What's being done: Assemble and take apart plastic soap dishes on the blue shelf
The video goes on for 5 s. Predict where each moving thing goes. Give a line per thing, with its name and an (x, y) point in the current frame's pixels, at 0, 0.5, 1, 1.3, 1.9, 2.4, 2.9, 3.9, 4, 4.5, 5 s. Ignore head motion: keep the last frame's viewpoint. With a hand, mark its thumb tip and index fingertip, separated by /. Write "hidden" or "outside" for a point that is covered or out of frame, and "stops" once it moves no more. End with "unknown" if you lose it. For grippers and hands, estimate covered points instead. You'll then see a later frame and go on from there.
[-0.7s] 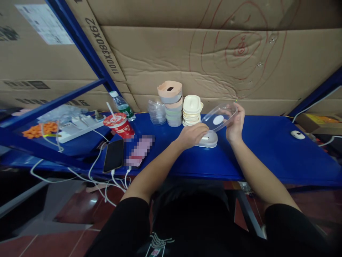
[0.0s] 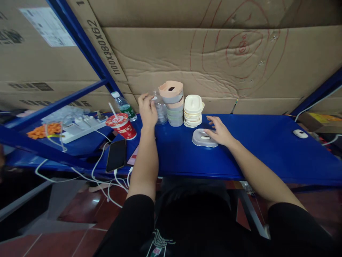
grey slotted soap dish body: (205, 137) (203, 137) (205, 121) (207, 117) (173, 84) stops
cream soap dish base: hidden hidden (205, 140) (205, 140) (202, 139) (204, 137) (204, 98) (193, 103) stops
left hand: (155, 99)/(154, 97) (194, 122)/(191, 118) (203, 133)/(196, 110) (199, 128)/(195, 113) (178, 88)/(162, 77) (173, 102)/(157, 91) (176, 112)/(165, 102) (196, 122)/(196, 119) (204, 138)/(203, 131) (201, 139)/(200, 131) (201, 139)/(200, 132)
right hand: (204, 131)/(205, 117) (203, 149)/(199, 128) (206, 136)/(210, 111) (211, 129)/(217, 105) (204, 150)/(200, 130) (213, 146)/(203, 133) (201, 106)/(211, 95) (219, 115)/(227, 109) (223, 116)/(225, 115) (205, 125)/(205, 119) (199, 117)/(198, 106)

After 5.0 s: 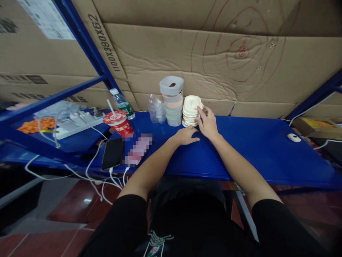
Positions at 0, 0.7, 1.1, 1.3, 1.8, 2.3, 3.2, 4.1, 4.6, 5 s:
clear plastic soap dish lid: (156, 104) (156, 104) (156, 104) (156, 104) (156, 104) (156, 104) (153, 105) (131, 65) (194, 128) (193, 135)
grey slotted soap dish body: (172, 86) (172, 86) (172, 85) (172, 85) (201, 119) (195, 137) (192, 137) stops
cream soap dish base: (193, 104) (214, 118) (192, 135) (185, 136) (200, 143) (200, 143) hidden hidden hidden hidden
left hand: (199, 139)/(198, 132) (198, 132)/(198, 127) (181, 101)/(170, 90) (178, 92)/(165, 80) (193, 131)/(190, 119) (187, 147)/(189, 136) (157, 101)/(152, 92) (127, 79)/(135, 82) (187, 115)/(184, 124) (188, 128)/(180, 139)
right hand: (197, 118)/(197, 107) (213, 123)/(215, 123) (196, 129)/(198, 127) (194, 144)/(193, 137) (221, 108)/(217, 118) (201, 135)/(201, 131) (198, 136)/(198, 132) (199, 124)/(202, 121) (201, 121)/(208, 131) (200, 130)/(207, 136)

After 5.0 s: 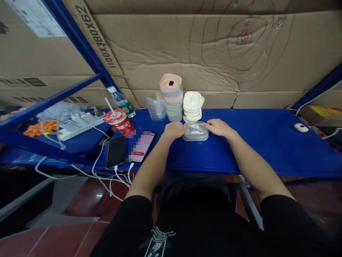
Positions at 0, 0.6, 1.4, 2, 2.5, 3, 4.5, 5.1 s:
clear plastic soap dish lid: (195, 130) (198, 129) (244, 115) stops
grey slotted soap dish body: (195, 133) (198, 133) (244, 117) stops
cream soap dish base: (193, 100) (193, 100) (193, 100) (193, 102) (199, 125) (202, 131) (200, 141) (200, 137)
pink slotted soap dish body: (171, 83) (171, 83) (171, 83) (171, 83) (171, 83) (173, 81) (200, 133) (200, 130)
left hand: (190, 123)/(182, 134) (193, 122)/(186, 132) (191, 119)/(189, 115) (192, 119)/(188, 106) (193, 120)/(194, 122) (173, 91)/(173, 83) (191, 128)/(189, 134) (192, 124)/(189, 125)
right hand: (202, 124)/(209, 131) (203, 126)/(204, 119) (211, 114)/(214, 104) (199, 115)/(196, 110) (191, 135)/(196, 133) (188, 141)/(186, 135) (207, 128)/(214, 136) (207, 122)/(211, 127)

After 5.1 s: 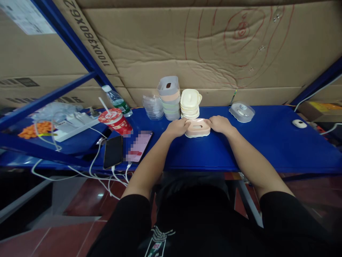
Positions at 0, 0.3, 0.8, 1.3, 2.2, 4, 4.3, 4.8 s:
pink slotted soap dish body: (198, 128) (198, 128) (196, 130) (195, 130) (195, 130) (221, 118) (225, 117) (234, 115)
clear plastic soap dish lid: (153, 104) (153, 104) (153, 104) (154, 105) (157, 83) (222, 115) (225, 114) (234, 112)
left hand: (189, 122)/(187, 124) (192, 127)/(187, 125) (176, 109)/(173, 116) (156, 106)/(151, 98) (157, 95)/(158, 96) (198, 129)/(191, 135) (196, 130)/(193, 128) (191, 116)/(188, 102)
right hand: (205, 120)/(209, 125) (205, 120)/(209, 125) (202, 122)/(207, 127) (202, 122)/(206, 127) (204, 108)/(205, 116) (218, 117)/(223, 112) (210, 113)/(212, 107) (205, 114)/(209, 104)

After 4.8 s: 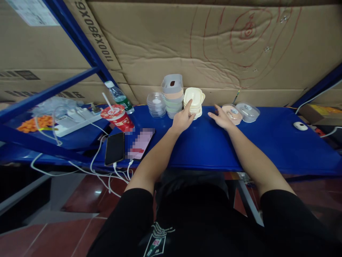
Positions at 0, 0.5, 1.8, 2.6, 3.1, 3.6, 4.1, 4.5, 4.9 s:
cream soap dish base: (193, 98) (194, 97) (196, 132) (195, 132) (196, 135) hidden hidden hidden hidden
grey slotted soap dish body: (173, 84) (173, 84) (172, 79) (164, 72) (199, 122) (195, 132) (194, 132) (197, 130) (198, 131)
clear plastic soap dish lid: (156, 101) (156, 101) (156, 101) (156, 101) (156, 101) (156, 101) (154, 96) (174, 88) (198, 118)
left hand: (194, 115)/(192, 101) (190, 112)/(189, 107) (179, 97)/(175, 90) (168, 91)/(161, 92) (189, 111)/(185, 119) (183, 113)/(177, 119) (159, 101)/(158, 100) (157, 90)/(161, 92) (188, 106)/(189, 113)

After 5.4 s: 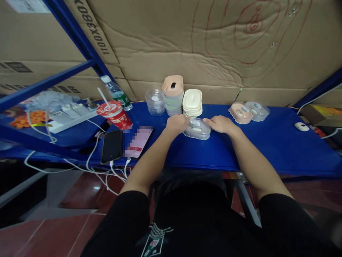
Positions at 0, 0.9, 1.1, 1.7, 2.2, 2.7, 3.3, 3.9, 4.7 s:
grey slotted soap dish body: (197, 131) (224, 117) (222, 117) (230, 114) stops
clear plastic soap dish lid: (197, 127) (224, 114) (222, 114) (229, 110) stops
cream soap dish base: (192, 99) (192, 99) (193, 99) (192, 97) (195, 98) (199, 108) (198, 137) (197, 137) (196, 132)
left hand: (189, 117)/(185, 122) (194, 117)/(191, 119) (192, 114)/(190, 106) (188, 112)/(189, 109) (187, 110)/(187, 107) (190, 110)/(185, 115) (187, 111)/(182, 113) (177, 100)/(175, 97) (172, 95)/(165, 90)
right hand: (201, 120)/(211, 130) (225, 107)/(225, 108) (216, 109)/(215, 109) (211, 113)/(212, 115) (200, 122)/(197, 114) (214, 106)/(216, 97) (196, 131)/(196, 129) (194, 130)/(193, 123) (201, 114)/(204, 105)

